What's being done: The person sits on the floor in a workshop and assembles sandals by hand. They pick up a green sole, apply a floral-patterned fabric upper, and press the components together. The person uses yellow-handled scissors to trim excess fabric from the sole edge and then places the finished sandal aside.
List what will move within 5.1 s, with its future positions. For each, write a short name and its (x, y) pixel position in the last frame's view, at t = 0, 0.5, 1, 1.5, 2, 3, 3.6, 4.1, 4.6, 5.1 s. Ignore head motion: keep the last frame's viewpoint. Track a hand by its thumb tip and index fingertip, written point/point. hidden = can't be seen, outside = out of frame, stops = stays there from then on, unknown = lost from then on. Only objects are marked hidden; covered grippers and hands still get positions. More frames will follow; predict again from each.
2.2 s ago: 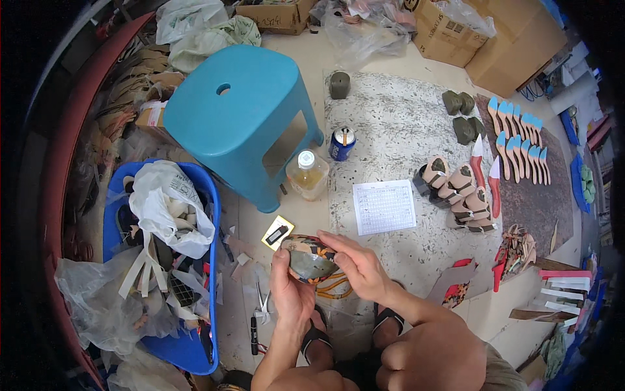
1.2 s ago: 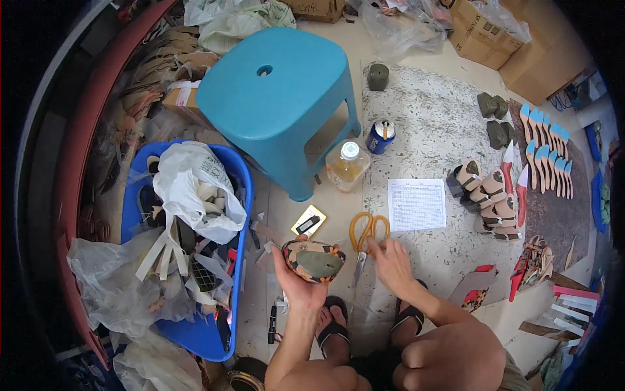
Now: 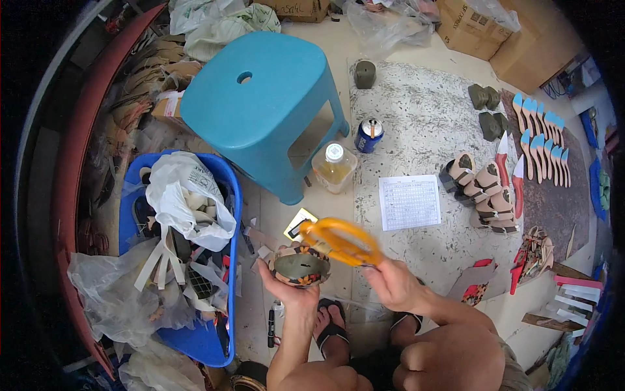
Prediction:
green platform sole wrapped in floral fabric: (300, 266) (297, 270) (301, 266) (300, 266) (296, 270) (307, 278) (326, 267) (343, 268) (426, 172) (429, 143)
yellow-handled scissors: (352, 247) (345, 259) (354, 263) (365, 265) (347, 262) (361, 275) (354, 251) stops
left hand: (256, 262)/(283, 248) (254, 265)/(283, 249) (272, 261)/(287, 247) (270, 259)/(290, 243) (256, 265)/(279, 248) (272, 264)/(302, 251) (289, 246)/(319, 242) (299, 244)/(333, 238) (294, 229)/(294, 222) (244, 80)/(247, 83)
right hand: (367, 272)/(364, 257) (370, 278)/(366, 262) (363, 284)/(359, 271) (367, 283)/(363, 267) (371, 283)/(367, 266) (368, 297)/(360, 281) (356, 277)/(356, 242) (367, 239)/(348, 239) (433, 193)/(432, 188) (517, 136)/(512, 130)

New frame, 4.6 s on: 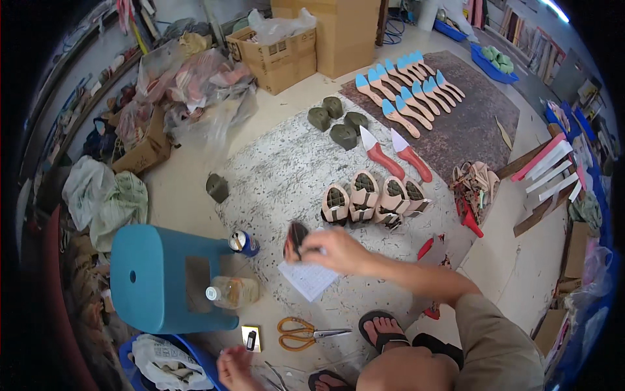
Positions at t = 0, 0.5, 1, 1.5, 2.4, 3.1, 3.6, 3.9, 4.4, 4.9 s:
green platform sole wrapped in floral fabric: (296, 242) (297, 201) stops
floral fabric piece with grey backing: (430, 256) (430, 256) (430, 256) (430, 256) (423, 271) (323, 300) outside outside outside outside
bare green platform sole: (217, 188) (217, 188) (217, 188) (217, 188) (217, 188) (217, 188) (217, 188) (211, 187) (211, 175) (263, 347)
left hand: (231, 354)/(231, 347) (130, 284)/(135, 281) (146, 267)/(144, 264) (149, 269)/(147, 265) (139, 267)/(138, 265) (294, 291)/(298, 287) outside outside outside outside
right hand: (307, 259)/(306, 254) (306, 179)/(300, 176) unknown

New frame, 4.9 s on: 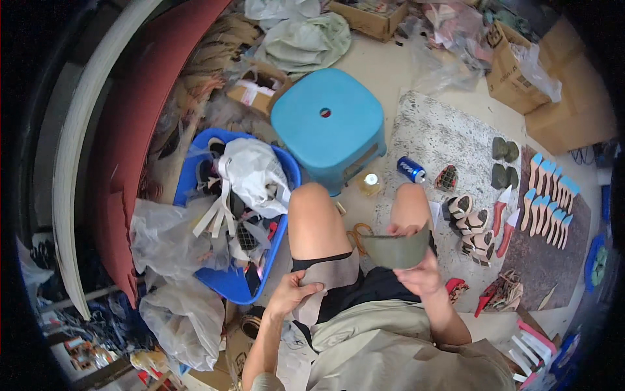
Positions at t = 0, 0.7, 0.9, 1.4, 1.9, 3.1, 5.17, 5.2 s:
floral fabric piece with grey backing: (324, 282) (314, 288) (309, 291) (330, 280) (309, 296) (322, 289) (313, 277) (313, 277)
bare green platform sole: (395, 248) (332, 294) (332, 288) (310, 303) (346, 233) (346, 124) stops
blue Pepsi can: (411, 170) (411, 170) (411, 170) (411, 170) (411, 170) (431, 171) (442, 149) (441, 149)
left hand: (325, 285)/(325, 278) (313, 300)/(313, 295) (311, 299)/(313, 293) (286, 294)/(294, 291) (300, 302)/(298, 297) (318, 302)/(300, 292) (311, 287)/(292, 271) (311, 287)/(292, 271)
right hand: (409, 272)/(408, 234) (338, 313)/(335, 281) (343, 303)/(339, 276) (324, 311)/(303, 308) (352, 258)/(354, 219) (405, 171)/(406, 168) (439, 145)/(439, 145) (438, 145)/(438, 145)

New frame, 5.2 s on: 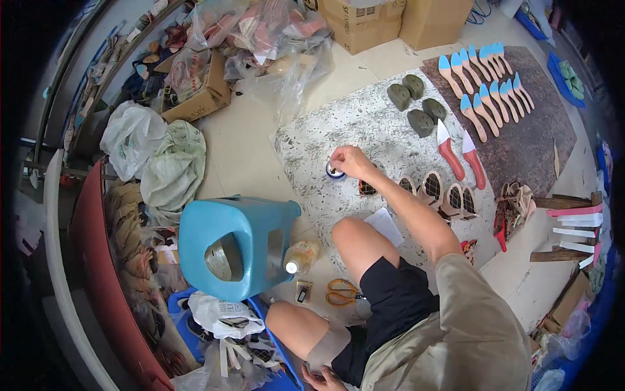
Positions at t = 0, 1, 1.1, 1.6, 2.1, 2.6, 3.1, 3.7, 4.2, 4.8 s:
floral fabric piece with grey backing: (328, 349) (337, 357) (337, 358) (313, 348) (318, 363) (311, 372) (318, 373) (319, 378) (320, 377) (311, 366)
bare green platform sole: (225, 257) (225, 257) (225, 257) (221, 256) (273, 370) (316, 388) (301, 370) (317, 385) stops
blue Pepsi can: (336, 169) (264, 180) (262, 181) (245, 208) hidden hidden hidden hidden hidden hidden
left hand: (324, 367)/(303, 364) (333, 378)/(314, 376) (332, 377)/(315, 376) (309, 366)/(307, 365) (319, 376)/(316, 372) (322, 384)/(318, 373) (325, 382)/(319, 371) (309, 375)/(314, 371) (307, 374)/(308, 372) (307, 375)/(307, 373)
right hand: (333, 163)/(334, 161) (269, 187)/(258, 169) (264, 183)/(260, 164) (220, 246)/(241, 244) (297, 364)/(262, 337) (335, 387)/(314, 371) (319, 376)/(296, 356) (334, 380)/(315, 371) (336, 376)/(318, 378) (339, 376)/(319, 377)

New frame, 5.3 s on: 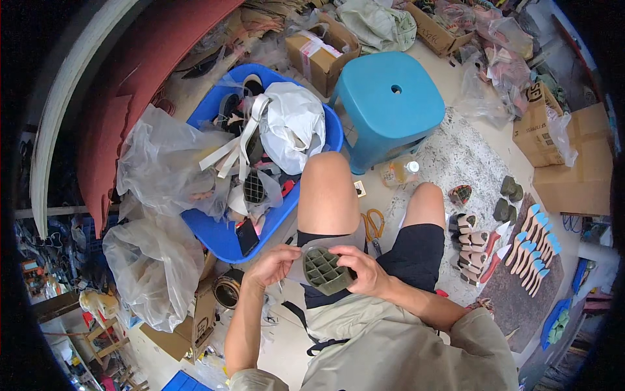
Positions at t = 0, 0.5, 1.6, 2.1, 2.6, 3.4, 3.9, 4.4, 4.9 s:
floral fabric piece with grey backing: (314, 244) (335, 246) (366, 240) (364, 248) (373, 248) (381, 247) (387, 248) (390, 244) (397, 237)
bare green platform sole: (326, 271) (333, 279) (341, 285) (344, 282) (349, 278) (355, 278) (357, 269) (357, 265) (367, 256)
left hand: (296, 251)/(298, 250) (324, 278)/(313, 228) (341, 285)/(312, 216) (342, 280)/(322, 221) (351, 278)/(331, 227) (358, 278)/(341, 229) (360, 270)/(344, 231) (355, 266)/(339, 231) (359, 251)/(344, 237)
right hand: (337, 279)/(339, 261) (355, 283)/(342, 271) (395, 222)/(375, 220) (396, 233)/(369, 232) (401, 236)/(372, 236) (398, 228)/(388, 242) (401, 236)/(394, 247) (403, 237)/(394, 245) (417, 238)/(404, 235)

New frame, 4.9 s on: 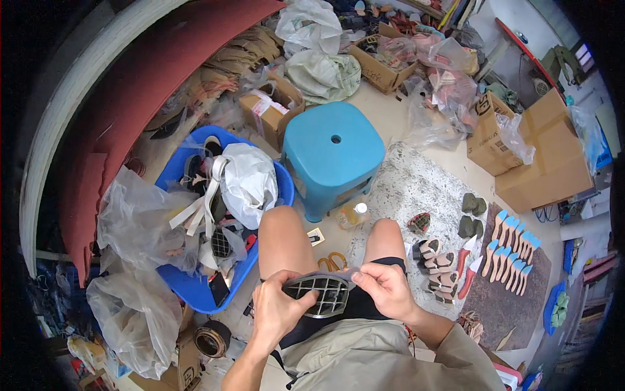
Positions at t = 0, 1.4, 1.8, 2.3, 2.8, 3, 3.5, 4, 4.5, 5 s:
floral fabric piece with grey backing: (342, 276) (335, 278) (319, 261) (302, 260) (302, 260) (302, 257) (321, 267) (325, 327) (317, 266) (338, 261)
bare green platform sole: (318, 295) (310, 296) (304, 283) (300, 289) (315, 281) (313, 280) (313, 290) (318, 291) (268, 275) (282, 287)
left hand: (310, 292)/(296, 281) (309, 293)/(299, 281) (299, 285)/(287, 278) (300, 285)/(291, 280) (298, 282)/(298, 265) (297, 281)/(296, 262) (312, 286)/(304, 268) (320, 299)/(310, 256) (283, 283)/(232, 261) (301, 294)/(246, 278)
right hand: (358, 274)/(348, 273) (339, 316)/(320, 257) (337, 306)/(332, 266) (322, 292)/(312, 275) (323, 294)/(318, 259) (323, 302)/(314, 267) (340, 316)/(321, 253) (343, 303)/(316, 265) (336, 291)/(301, 289) (370, 251)/(345, 242)

